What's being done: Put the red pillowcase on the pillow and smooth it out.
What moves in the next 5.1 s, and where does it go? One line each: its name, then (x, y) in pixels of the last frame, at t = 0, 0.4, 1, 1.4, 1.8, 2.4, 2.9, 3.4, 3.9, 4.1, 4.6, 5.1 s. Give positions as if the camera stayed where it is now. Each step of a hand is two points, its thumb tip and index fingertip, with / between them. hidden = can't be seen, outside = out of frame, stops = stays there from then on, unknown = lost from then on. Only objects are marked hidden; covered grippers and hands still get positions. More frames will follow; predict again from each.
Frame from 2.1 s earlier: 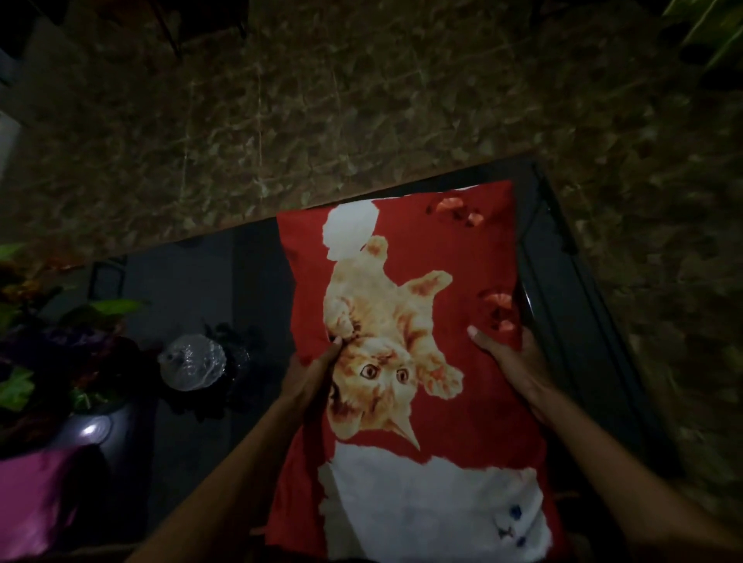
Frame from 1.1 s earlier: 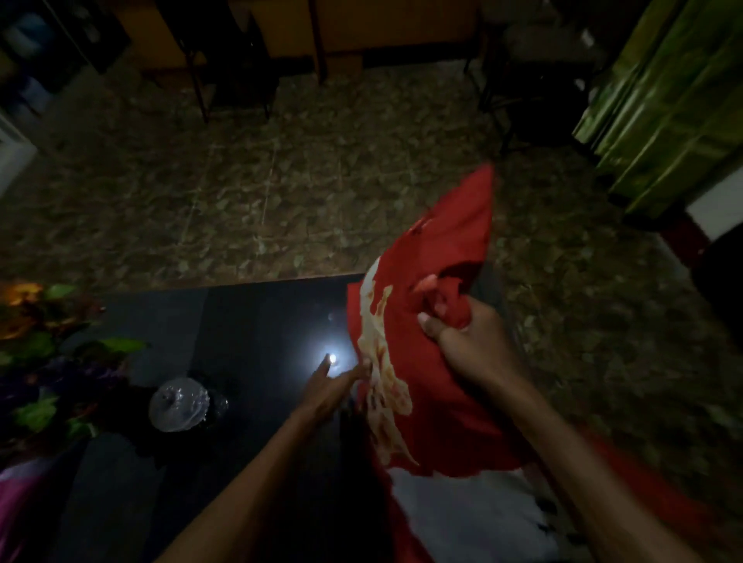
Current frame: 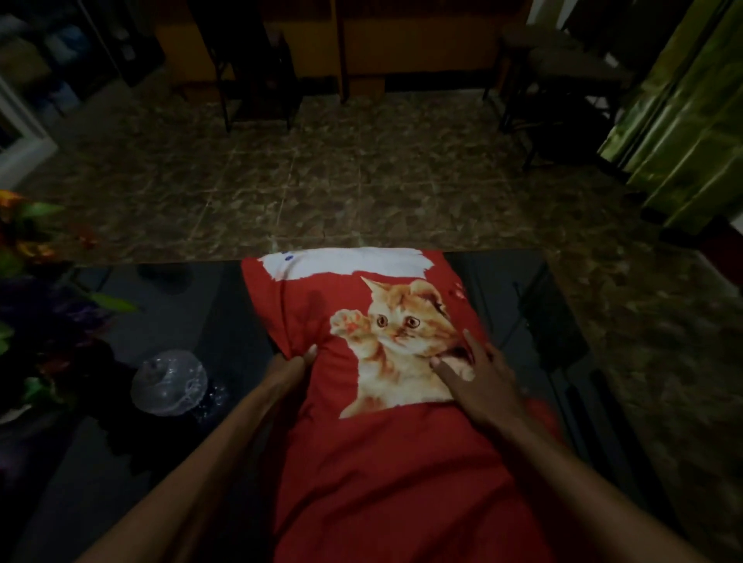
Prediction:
pillow in red cat-print pillowcase: (395, 400) (401, 426) (397, 448) (408, 452) (405, 470) (396, 471) (387, 482) (383, 495) (372, 473) (366, 456) (355, 416) (369, 387)
left hand: (319, 348)/(306, 349) (362, 373)/(346, 359) (292, 442)/(286, 420) (389, 454)/(374, 443) (371, 496)/(348, 468) outside outside outside (312, 541)/(257, 466) outside/(261, 476) (261, 435)/(255, 419) (279, 331)/(278, 335)
right hand: (433, 357)/(467, 329) (448, 398)/(465, 364) (418, 486)/(418, 443) (482, 480)/(511, 441) (479, 463)/(486, 443) (479, 413)/(491, 425) (464, 421)/(473, 415) (423, 447)/(431, 423) (321, 436)/(334, 412) (265, 450)/(290, 424) (277, 381)/(289, 368) (304, 371)/(307, 354)

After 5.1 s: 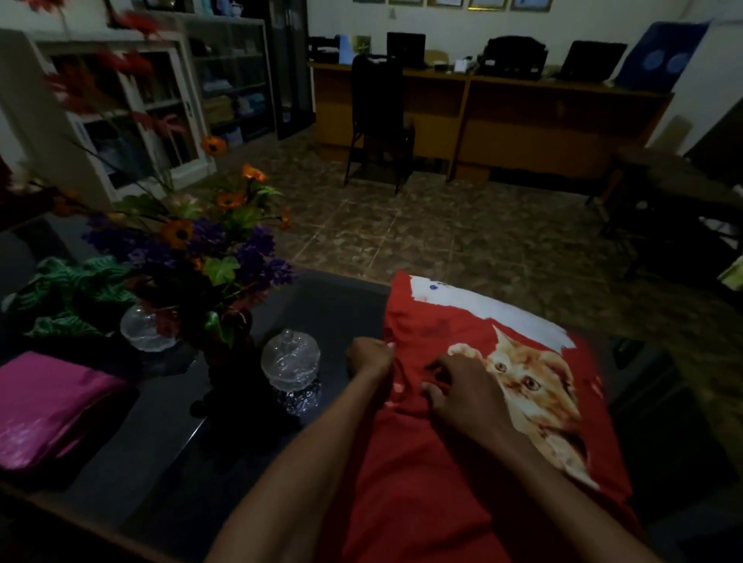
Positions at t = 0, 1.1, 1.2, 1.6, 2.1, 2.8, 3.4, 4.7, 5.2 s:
pillow in red cat-print pillowcase: (476, 424) (495, 468) (492, 466) (494, 466) (501, 489) (493, 484) (510, 503) (477, 467) (475, 486)
left hand: (393, 345)/(389, 350) (532, 467)/(509, 440) (524, 441)/(503, 432) (515, 420)/(509, 415) (501, 459)/(489, 446) (469, 443)/(478, 419) (507, 468)/(512, 464) (383, 436)/(377, 430) (368, 427)/(328, 449)
right hand: (423, 384)/(426, 369) (579, 494)/(576, 469) (571, 480)/(572, 470) (533, 483)/(544, 467) (540, 499)/(550, 523) (530, 477)/(554, 458) (573, 523)/(574, 512) (423, 453)/(438, 455) (552, 482)/(578, 513)

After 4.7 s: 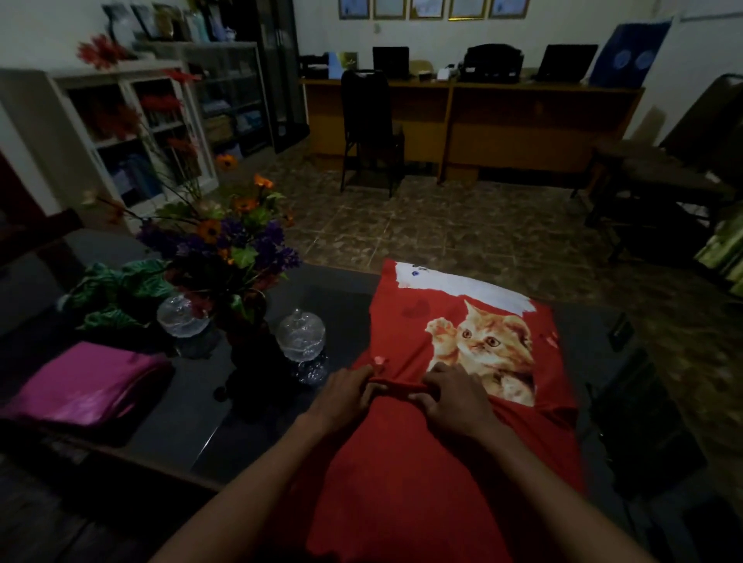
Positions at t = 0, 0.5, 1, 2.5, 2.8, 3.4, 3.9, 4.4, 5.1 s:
pillow in red cat-print pillowcase: (453, 400) (450, 411) (465, 414) (476, 422) (473, 418) (463, 407) (458, 406) (453, 403) (452, 403)
left hand: (378, 383)/(374, 380) (365, 373)/(335, 397) (497, 391)/(496, 385) (560, 414)/(540, 391) (490, 386)/(475, 373) (416, 366)/(404, 371) (394, 361)/(384, 368) (382, 359)/(368, 364) (394, 355)/(383, 362)
right hand: (409, 391)/(422, 394) (506, 401)/(528, 424) (547, 427)/(560, 451) (567, 417)/(567, 411) (545, 416)/(544, 407) (505, 407)/(506, 396) (504, 388)/(506, 396) (508, 379)/(513, 388) (490, 391)/(494, 397)

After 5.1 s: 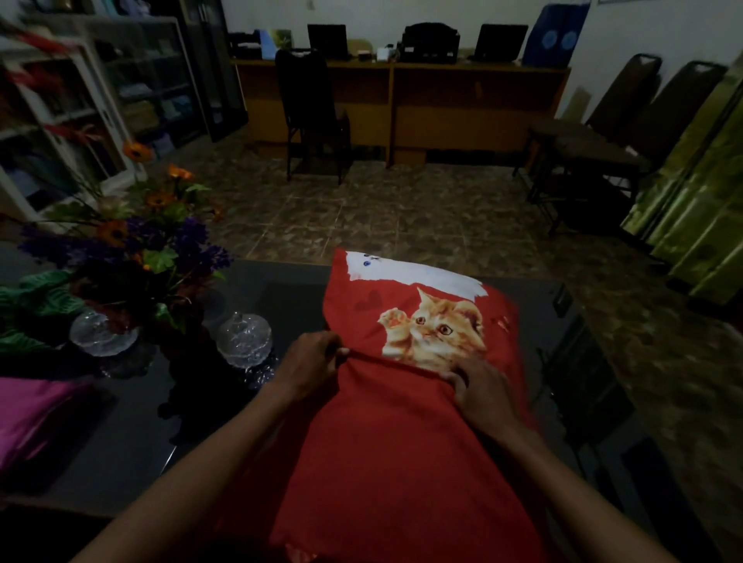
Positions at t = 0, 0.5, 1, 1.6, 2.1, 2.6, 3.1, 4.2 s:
pillow in red cat-print pillowcase: (406, 392) (410, 400) (410, 396) (412, 404) (418, 409) (416, 407) (421, 406) (410, 406)
left hand: (345, 350)/(333, 359) (369, 375)/(374, 374) (368, 377)/(365, 382) (370, 373)/(364, 383) (406, 377)/(408, 363) (464, 385)/(455, 379) (444, 367)/(417, 377) (332, 358)/(319, 368)
right hand: (443, 374)/(447, 380) (428, 380)/(441, 389) (420, 369)/(419, 365) (437, 381)/(430, 381) (486, 389)/(483, 378) (493, 394)/(488, 393) (493, 382)/(500, 404) (485, 377)/(494, 368)

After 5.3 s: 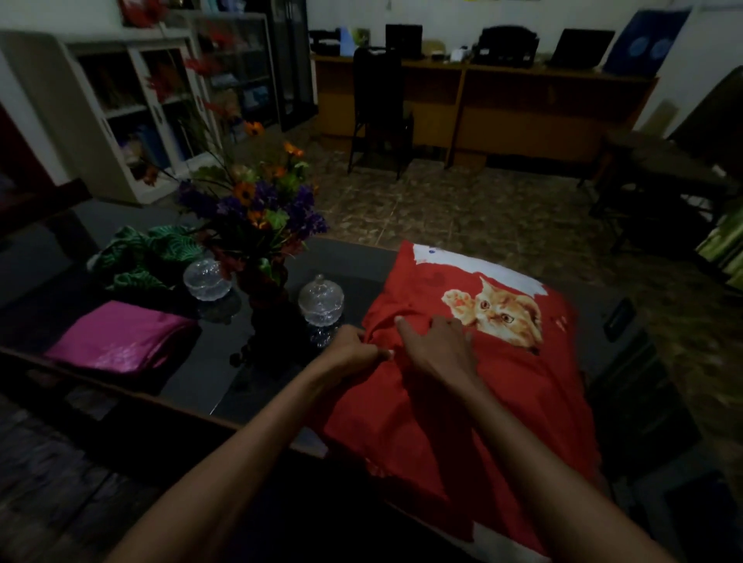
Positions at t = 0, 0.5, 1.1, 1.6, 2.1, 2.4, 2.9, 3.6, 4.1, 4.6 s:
pillow in red cat-print pillowcase: (464, 377) (480, 386) (499, 280) (522, 384) (529, 392) (514, 389) (518, 398) (520, 406) (521, 411) (517, 406)
left hand: (393, 358)/(384, 357) (434, 377)/(429, 382) (559, 227)/(518, 235) (610, 455)/(606, 404) (497, 358)/(446, 325) (487, 381)/(428, 352) (499, 371)/(448, 335) (442, 413)/(415, 377) (421, 445)/(378, 432) (447, 393)/(400, 381)
right hand: (400, 318)/(436, 320) (427, 347)/(441, 342) (554, 230)/(552, 218) (603, 378)/(595, 380) (550, 381)/(596, 375) (548, 363)/(572, 352) (579, 392)/(617, 385) (580, 465)/(614, 453) (583, 499)/(651, 503) (581, 409)/(647, 411)

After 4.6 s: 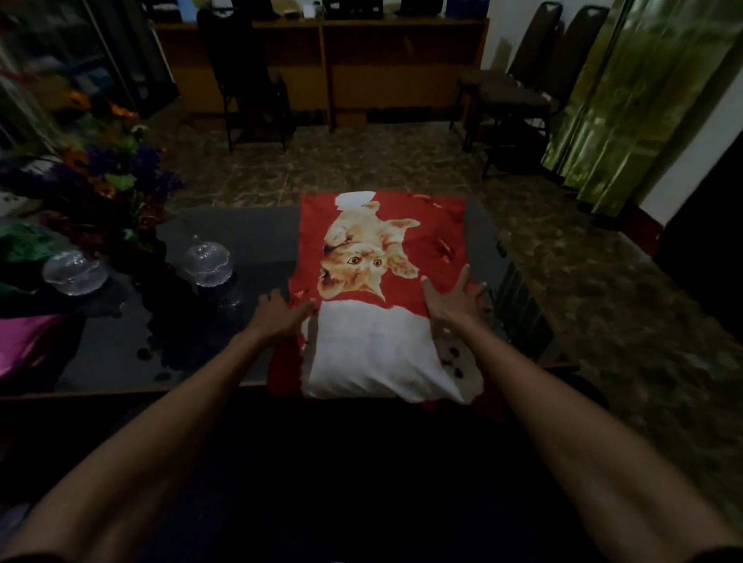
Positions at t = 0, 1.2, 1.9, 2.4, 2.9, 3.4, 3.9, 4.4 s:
pillow in red cat-print pillowcase: (381, 290) (423, 184) outside outside outside outside outside outside
left hand: (321, 294)/(289, 302) (380, 143)/(365, 170) (739, 540)/(648, 504) outside outside outside outside outside
right hand: (424, 276)/(471, 265) (491, 157)/(533, 183) unknown

